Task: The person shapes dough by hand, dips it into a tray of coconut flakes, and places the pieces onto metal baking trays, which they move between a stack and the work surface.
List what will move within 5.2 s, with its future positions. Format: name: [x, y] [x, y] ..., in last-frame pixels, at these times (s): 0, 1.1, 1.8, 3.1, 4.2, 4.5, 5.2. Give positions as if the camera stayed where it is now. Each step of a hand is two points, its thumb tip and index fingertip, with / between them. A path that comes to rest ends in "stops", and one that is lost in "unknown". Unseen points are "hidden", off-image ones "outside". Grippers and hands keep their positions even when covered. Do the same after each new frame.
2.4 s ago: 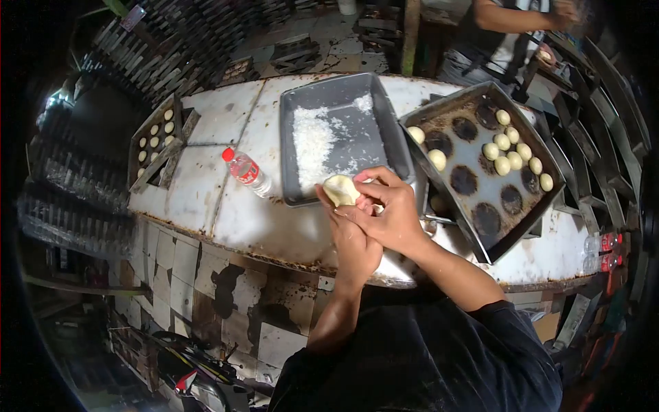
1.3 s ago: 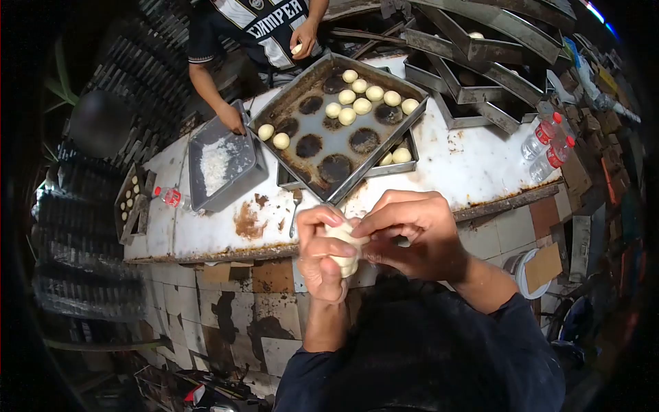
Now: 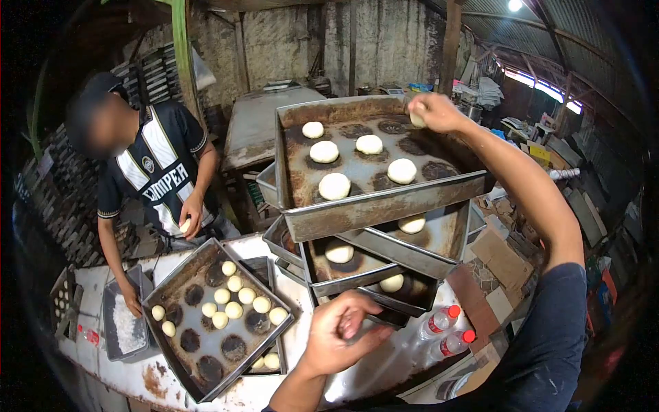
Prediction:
pale dough ball: [169, 329] [172, 329] outside [105, 356] [109, 349] [111, 336] [112, 343]
left hand: [386, 333]/[371, 311] [175, 331]/[166, 323] outside/[171, 406] [96, 353]/[101, 348] [102, 348]/[105, 342] [107, 334]/[113, 331] [108, 343]/[108, 334]
right hand: [409, 113]/[414, 114] outside/[202, 411] outside [132, 329]/[129, 322] [133, 327]/[132, 326] [109, 335]/[104, 326] [113, 341]/[115, 338]

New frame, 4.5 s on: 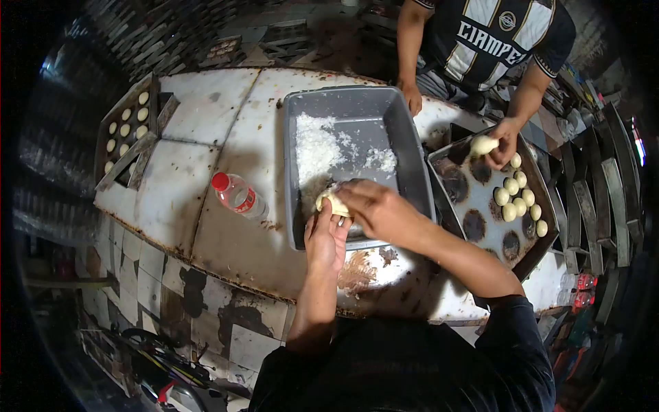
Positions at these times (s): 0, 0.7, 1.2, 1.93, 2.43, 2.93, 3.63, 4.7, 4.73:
pale dough ball: [334, 203] [351, 225] [461, 343] [561, 357] [574, 336] [611, 290] [636, 219] hidden hidden
pale dough ball: [519, 207] [519, 207] [519, 207] [519, 207] [519, 207] [519, 207] [519, 207] [551, 263] [556, 279]
left hand: [325, 199]/[329, 190] [356, 228]/[346, 204] [464, 350]/[460, 304] [556, 366]/[559, 345] [573, 349]/[589, 311] [608, 284]/[605, 281] [607, 286]/[612, 279] [531, 308]/[530, 294] [534, 306]/[533, 292]
right hand: [355, 209]/[341, 186] [369, 223]/[366, 213] [481, 342]/[491, 339] [564, 354]/[573, 346] [567, 339]/[577, 330] [612, 299]/[621, 292] [640, 216]/[635, 209] [555, 268]/[550, 255] [557, 286]/[557, 271]

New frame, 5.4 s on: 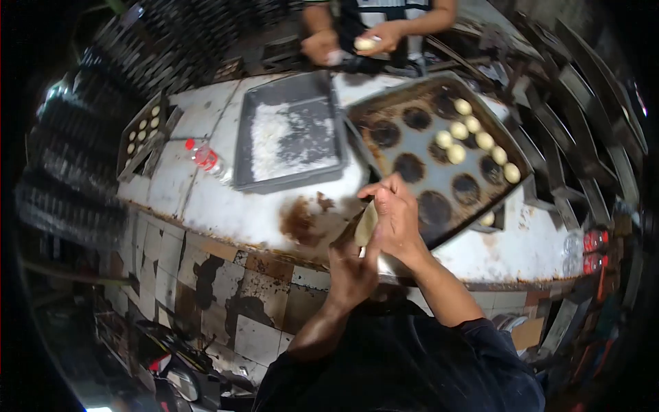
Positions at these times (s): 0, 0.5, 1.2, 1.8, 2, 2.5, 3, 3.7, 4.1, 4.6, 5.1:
pale dough ball: [367, 225] [227, 209] [237, 177] [268, 148] [263, 152] [262, 145] [403, 244] [521, 316] [425, 267] [412, 179] [408, 162]
pale dough ball: [456, 153] [456, 153] [456, 153] [456, 153] [456, 153] [456, 153] [456, 153] [456, 153] [456, 153] [456, 153] [443, 139]
left hand: [376, 225]/[376, 212] [215, 211]/[224, 196] [228, 175]/[232, 166] [261, 147]/[268, 141] [252, 145]/[259, 139] [273, 155]/[246, 129] [409, 259]/[403, 229] [539, 323]/[494, 283] [472, 237]/[460, 248] [405, 222]/[401, 195] [331, 216]/[320, 200]
right hand: [376, 191]/[367, 194] [300, 157]/[291, 153] [294, 166]/[294, 163] [270, 166]/[264, 144] [274, 131]/[272, 122] [265, 144]/[269, 133] [421, 248]/[425, 225] [531, 322]/[543, 315] [479, 265]/[481, 257] [416, 170]/[409, 160] [428, 145]/[436, 116]

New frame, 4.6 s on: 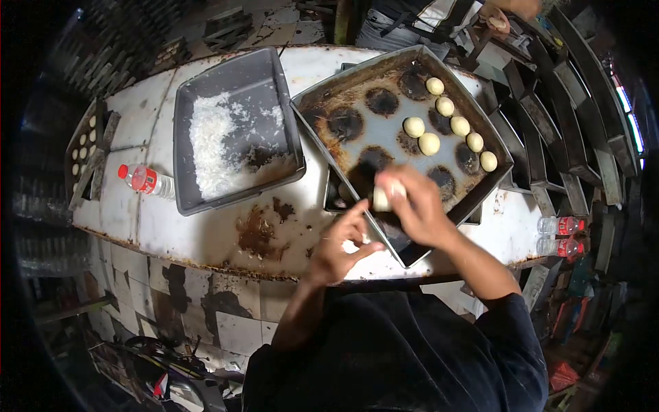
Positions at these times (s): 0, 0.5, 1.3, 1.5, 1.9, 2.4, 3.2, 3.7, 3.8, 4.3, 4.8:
pale dough ball: [386, 196] [376, 159] stops
pale dough ball: [429, 144] [414, 127] [432, 280] [424, 294] [269, 260] [196, 258] [225, 174] [211, 171] [205, 173] [180, 142] [307, 265]
left hand: [379, 244]/[373, 210] [293, 241]/[278, 224] [468, 299]/[454, 268] [461, 324]/[444, 278] [264, 271]/[265, 248] [173, 263]/[176, 245] [200, 168]/[213, 160] [190, 169]/[202, 158] [180, 172]/[190, 158] [176, 156]/[171, 134] [316, 298]/[311, 275]
right hand: [392, 189]/[383, 175] [400, 142]/[410, 106] [474, 299]/[476, 275] [464, 291]/[451, 283] [239, 242]/[235, 238] [267, 173]/[258, 172] [234, 144]/[233, 145] [208, 168]/[201, 152] [216, 161]/[213, 154] [177, 140]/[178, 134] [325, 279]/[317, 256]

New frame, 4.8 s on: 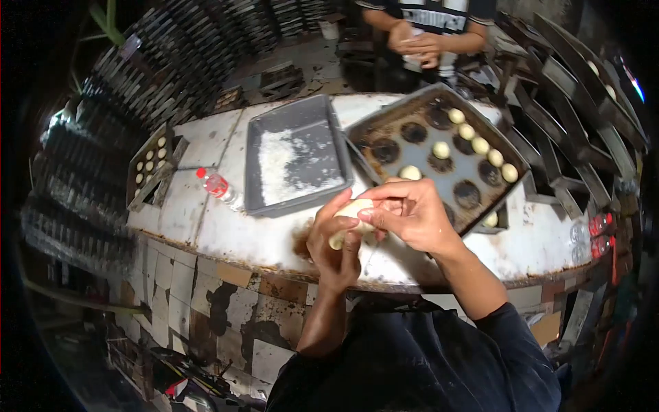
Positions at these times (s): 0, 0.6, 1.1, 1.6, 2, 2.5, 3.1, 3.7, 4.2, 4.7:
pale dough ball: [350, 221] [504, 292] [450, 272] [455, 213] [462, 201] [468, 190] stops
pale dough ball: [441, 150] [441, 150] [441, 150] [441, 150] [441, 150] [423, 213] [441, 247] [252, 248] [242, 241] [264, 196]
left hand: [353, 227]/[351, 214] [518, 307]/[510, 283] [503, 253]/[479, 251] [453, 242]/[450, 228] [374, 184]/[366, 167] [420, 217]/[420, 204] [465, 253]/[458, 236] [232, 248]/[241, 230] [225, 237]/[231, 227] [247, 189]/[256, 185]
right hand: [361, 218]/[357, 204] [519, 297]/[521, 280] [480, 267]/[478, 252] [461, 197]/[457, 193] [447, 162]/[454, 140] [434, 218]/[422, 191] [466, 226]/[454, 224] [278, 180]/[275, 178] [280, 199]/[272, 197] [276, 159]/[273, 162]

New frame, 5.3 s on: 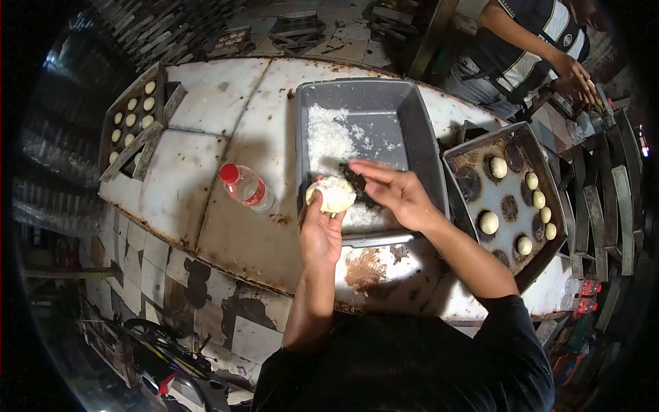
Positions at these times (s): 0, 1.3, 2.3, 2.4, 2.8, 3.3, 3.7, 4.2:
pale dough ball: [332, 195] [475, 322] [511, 348] [515, 333] [508, 267] [500, 264] stops
pale dough ball: [539, 199] [539, 199] [539, 199] [539, 199] [539, 199] [542, 203] [535, 288] [532, 335]
left hand: [315, 189]/[322, 175] [482, 315]/[495, 306] [531, 329]/[523, 332] [509, 322]/[513, 317] [491, 298]/[493, 282] [485, 270]/[483, 262] [532, 295]/[527, 278] [537, 342]/[542, 317]
right hand: [364, 193]/[350, 173] [500, 347]/[512, 330] [542, 338]/[548, 332] [544, 342]/[554, 331] [508, 282]/[513, 260] [534, 206]/[538, 187] [536, 300]/[542, 284] [539, 325]/[538, 317]

